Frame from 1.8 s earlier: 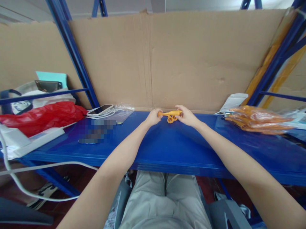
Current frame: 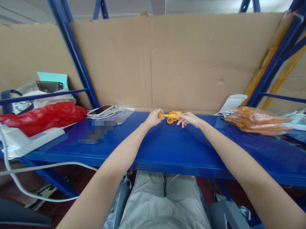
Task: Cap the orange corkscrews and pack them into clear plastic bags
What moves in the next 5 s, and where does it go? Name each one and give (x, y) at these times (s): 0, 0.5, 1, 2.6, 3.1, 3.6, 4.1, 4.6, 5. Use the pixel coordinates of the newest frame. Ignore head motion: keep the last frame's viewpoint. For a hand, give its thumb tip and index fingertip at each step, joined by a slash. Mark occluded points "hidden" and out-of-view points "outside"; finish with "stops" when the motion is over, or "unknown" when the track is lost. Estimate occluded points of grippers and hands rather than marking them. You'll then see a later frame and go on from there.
clear plastic bag: (120, 114) (120, 114) (120, 114) hidden (124, 114) (149, 111) (150, 112) (159, 111) (154, 114)
orange corkscrew: (170, 115) (170, 116) (170, 116) (171, 114) (172, 115) (172, 115) (172, 114) (179, 114) (180, 114)
right hand: (175, 112)/(175, 119) (176, 119)/(177, 116) (176, 120)/(176, 116) (179, 116)/(182, 112) (180, 115)/(182, 112) (178, 118)/(176, 113) (179, 119)/(175, 116) (184, 116)/(184, 113) (185, 116)/(190, 114)

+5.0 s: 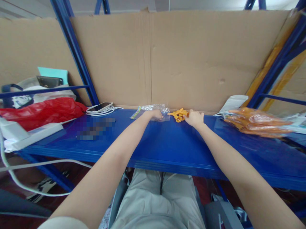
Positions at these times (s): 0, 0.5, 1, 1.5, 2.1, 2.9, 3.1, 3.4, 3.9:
clear plastic bag: (152, 113) (146, 117) (146, 116) (150, 115) (154, 119) (158, 118) (159, 118) (160, 119) (162, 122)
orange corkscrew: (179, 114) (179, 114) (170, 114) (170, 116) (164, 119) (163, 120) (163, 121) (161, 121) (159, 122)
left hand: (162, 119)/(160, 121) (164, 121)/(157, 119) (159, 120)/(157, 120) (161, 117)/(161, 120) (149, 111)/(148, 113) (145, 116)/(145, 115) (146, 116)/(147, 116) (146, 117)/(148, 116) (148, 116)/(149, 114)
right hand: (185, 115)/(189, 114) (186, 113)/(189, 112) (175, 117)/(174, 113) (172, 118)/(171, 115) (168, 121)/(167, 117) (166, 126)/(164, 120) (164, 127)/(163, 121) stops

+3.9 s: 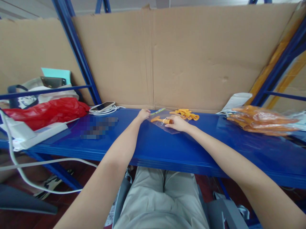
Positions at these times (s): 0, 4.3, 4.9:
left hand: (149, 115)/(151, 113) (115, 108)/(109, 109) (151, 111)/(153, 112)

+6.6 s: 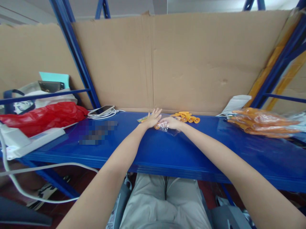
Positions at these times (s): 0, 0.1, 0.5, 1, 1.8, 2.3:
orange corkscrew: hidden hidden hidden hidden (189, 114) (171, 125)
left hand: (161, 115)/(162, 109) (161, 115)/(161, 109) (159, 115)/(161, 112) (156, 115)/(156, 112) (155, 115)/(156, 111) unknown
right hand: (161, 127)/(157, 125) (163, 128)/(159, 125) (180, 115)/(179, 116) (176, 119)/(179, 118) (191, 117)/(191, 117) (174, 125)/(173, 124)

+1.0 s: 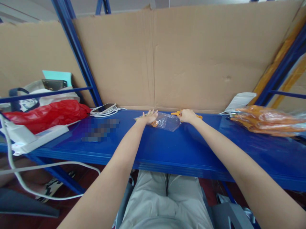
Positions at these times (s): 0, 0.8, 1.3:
orange corkscrew: hidden (192, 112) (173, 123)
right hand: (178, 117)/(181, 116) (193, 115)/(193, 115) (176, 123)/(174, 122)

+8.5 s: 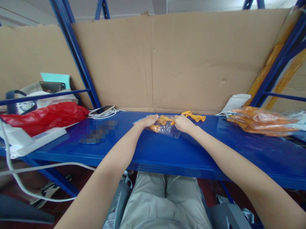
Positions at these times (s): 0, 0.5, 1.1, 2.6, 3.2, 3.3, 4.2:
clear plastic bag: (160, 125) (160, 125) (160, 125) (161, 126) (164, 123) (163, 123) (157, 120)
orange corkscrew: (166, 120) (165, 120) (166, 121) (166, 121) (166, 119) (165, 119) (160, 117)
orange corkscrew: (190, 114) (190, 114) (190, 114) (190, 114) (187, 113) (188, 114) (182, 117)
left hand: (158, 116)/(160, 116) (159, 117)/(159, 115) (160, 118)/(160, 114) (158, 119)/(160, 121) (160, 120)/(160, 123) (159, 120)/(159, 122) (153, 118)/(155, 119)
right hand: (176, 122)/(172, 120) (173, 121)/(168, 119) (170, 121)/(170, 117) (171, 123)/(168, 119) (191, 113)/(186, 114) (193, 116)/(190, 114) (187, 119)/(185, 118)

